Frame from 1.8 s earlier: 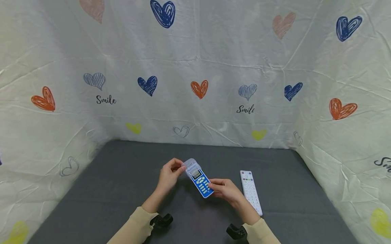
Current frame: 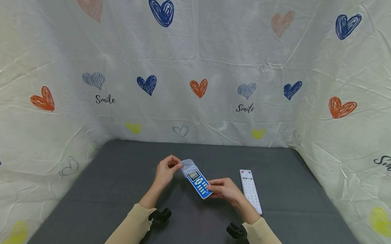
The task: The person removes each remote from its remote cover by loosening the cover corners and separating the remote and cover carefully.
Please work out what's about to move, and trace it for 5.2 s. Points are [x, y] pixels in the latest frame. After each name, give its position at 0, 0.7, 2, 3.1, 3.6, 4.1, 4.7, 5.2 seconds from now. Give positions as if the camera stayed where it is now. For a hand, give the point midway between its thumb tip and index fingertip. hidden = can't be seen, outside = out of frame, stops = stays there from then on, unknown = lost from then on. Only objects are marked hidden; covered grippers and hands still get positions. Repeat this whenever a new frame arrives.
blue remote control: [200, 184] [198, 187] [195, 185] [193, 184] [191, 184] [192, 184] [206, 181] [202, 180]
small translucent remote cover: [189, 168] [187, 171] [183, 170] [181, 168] [179, 167] [176, 166] [166, 168] [168, 171]
left hand: [171, 162] [174, 163] [168, 161] [165, 159] [164, 159] [157, 157] [152, 158] [157, 162]

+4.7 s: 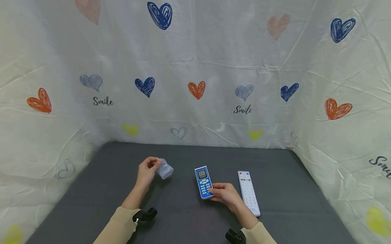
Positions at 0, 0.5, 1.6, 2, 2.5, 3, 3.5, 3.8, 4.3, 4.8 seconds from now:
blue remote control: [205, 182] [200, 182] [186, 182] stops
small translucent remote cover: [164, 169] [166, 173] [164, 178] stops
left hand: [150, 159] [155, 164] [156, 168] [154, 168] [153, 163] [186, 159] [216, 174] [226, 183] [231, 191] [230, 187]
right hand: [197, 185] [192, 184] [177, 186] [177, 184] [183, 181] [221, 169] [242, 177] [244, 183] [241, 188] [240, 184]

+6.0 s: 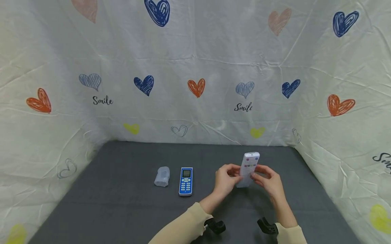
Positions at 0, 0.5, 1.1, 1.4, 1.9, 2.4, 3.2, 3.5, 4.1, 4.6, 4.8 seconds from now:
long white remote in clear cover: [247, 171] [248, 178] [245, 183] [244, 185] [241, 189] [240, 190] [240, 190] [241, 190] [241, 189] stops
left hand: [229, 171] [227, 172] [226, 173] [225, 176] [223, 179] [222, 181] [220, 168] [222, 168] [222, 165] [224, 162] [226, 162]
right hand: [240, 168] [240, 169] [236, 175] [236, 178] [233, 181] [232, 184] [232, 183] [232, 182] [232, 180] [233, 171] [234, 166]

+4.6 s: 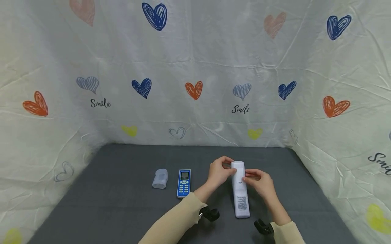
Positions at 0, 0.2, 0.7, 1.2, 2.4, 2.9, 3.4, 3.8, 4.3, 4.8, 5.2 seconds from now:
right hand: [231, 172] [232, 167] [232, 163] [232, 162] [234, 164] [234, 163] stops

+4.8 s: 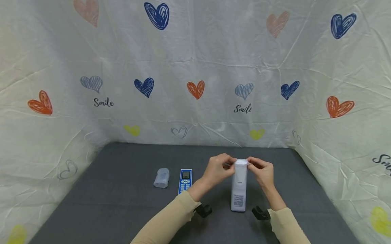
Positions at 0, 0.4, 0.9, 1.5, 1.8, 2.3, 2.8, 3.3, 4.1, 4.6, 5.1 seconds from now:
long white remote in clear cover: [239, 186] [240, 187] [237, 187] [236, 190] [236, 191] [235, 190] [236, 192] [239, 193] [239, 195] [243, 194] [243, 194]
left hand: [222, 162] [221, 162] [220, 160] [219, 160] [218, 160] [219, 163] [216, 166] [215, 167] [213, 168] stops
right hand: [235, 160] [234, 160] [234, 161] [233, 162] [232, 162] [230, 163] [229, 164] [228, 165] stops

